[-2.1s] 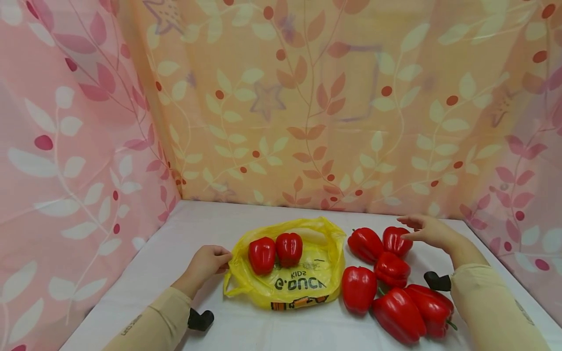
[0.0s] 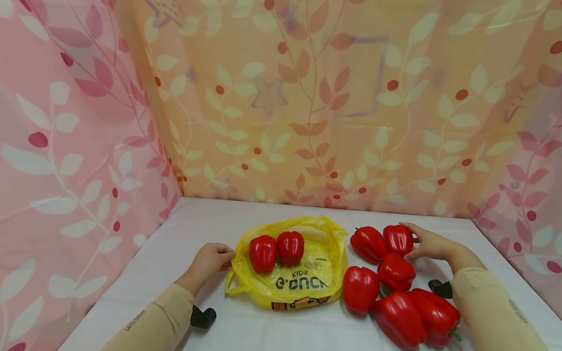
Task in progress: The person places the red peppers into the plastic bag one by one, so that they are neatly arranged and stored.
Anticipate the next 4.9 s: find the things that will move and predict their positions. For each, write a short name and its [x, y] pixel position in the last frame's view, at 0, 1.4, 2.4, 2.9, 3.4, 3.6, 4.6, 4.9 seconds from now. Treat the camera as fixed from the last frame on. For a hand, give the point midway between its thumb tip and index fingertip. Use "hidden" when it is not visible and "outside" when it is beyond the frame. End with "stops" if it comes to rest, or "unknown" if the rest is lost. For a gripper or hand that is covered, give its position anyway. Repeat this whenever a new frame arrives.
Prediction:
small red bell pepper: [398, 240] [405, 229] [384, 223] [357, 224] [335, 225] [325, 228] [316, 237] [317, 238]
right hand: [402, 242] [412, 230] [389, 224] [362, 225] [339, 225] [329, 227] [318, 237] [319, 239]

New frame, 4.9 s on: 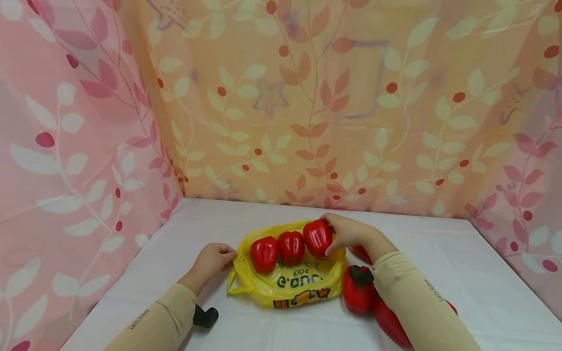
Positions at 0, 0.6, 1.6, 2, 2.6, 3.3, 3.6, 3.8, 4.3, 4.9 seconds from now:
small red bell pepper: [318, 238] [319, 245] stops
right hand: [320, 238] [320, 246] [321, 241] [326, 232] [351, 222] [394, 227] [405, 236] [407, 245] [406, 263] [404, 269]

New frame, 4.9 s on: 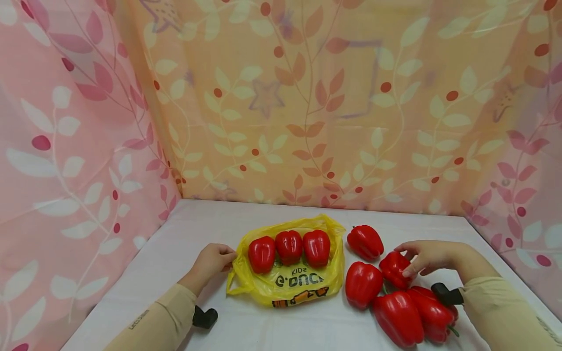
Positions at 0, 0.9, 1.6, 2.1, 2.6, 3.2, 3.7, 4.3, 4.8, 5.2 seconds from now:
red bell pepper: [397, 268] [408, 255] [409, 256] [407, 256] [409, 254] [414, 246] [412, 238] [375, 225] [351, 226] [332, 230]
right hand: [400, 266] [412, 256] [417, 256] [415, 260] [416, 258] [422, 249] [419, 241] [380, 227] [355, 227] [336, 230]

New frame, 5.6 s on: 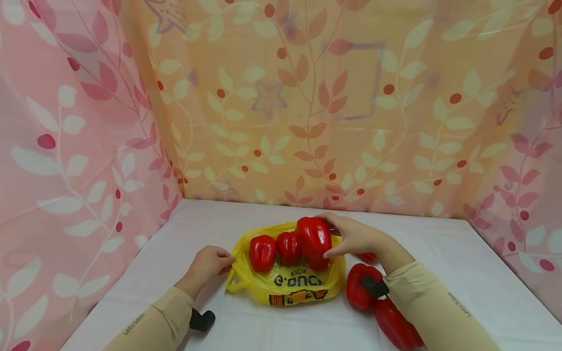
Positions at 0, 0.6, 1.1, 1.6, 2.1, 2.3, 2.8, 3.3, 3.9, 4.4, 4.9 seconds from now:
red bell pepper: [313, 237] [283, 258] [273, 269] [272, 272] stops
right hand: [317, 237] [287, 259] [277, 270] [275, 273] [272, 278] [275, 276] [276, 269] [286, 254] [319, 242] [356, 246] [399, 258]

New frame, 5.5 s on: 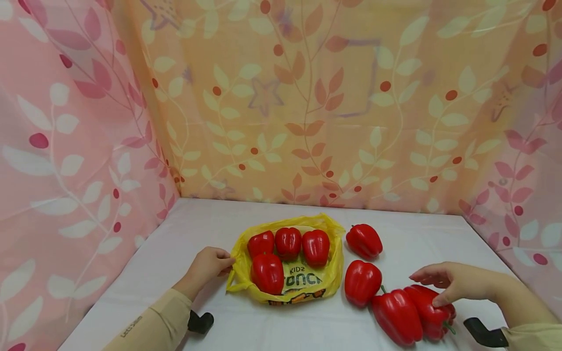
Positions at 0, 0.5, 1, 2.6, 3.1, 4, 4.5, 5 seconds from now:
long red bell pepper with green stem: [431, 310] [430, 312] hidden [431, 290] [431, 292] [428, 290] [421, 282] [414, 278]

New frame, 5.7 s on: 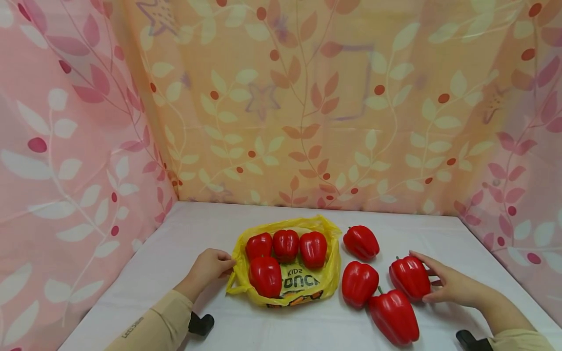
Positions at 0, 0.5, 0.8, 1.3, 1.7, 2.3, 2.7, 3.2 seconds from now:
long red bell pepper with green stem: [410, 278] [408, 279] [407, 279] [396, 269] [388, 264] [388, 263] [389, 263] [398, 267]
right hand: [417, 277] [413, 279] [413, 280] [414, 275] [407, 263] [388, 259] [387, 262] [396, 263]

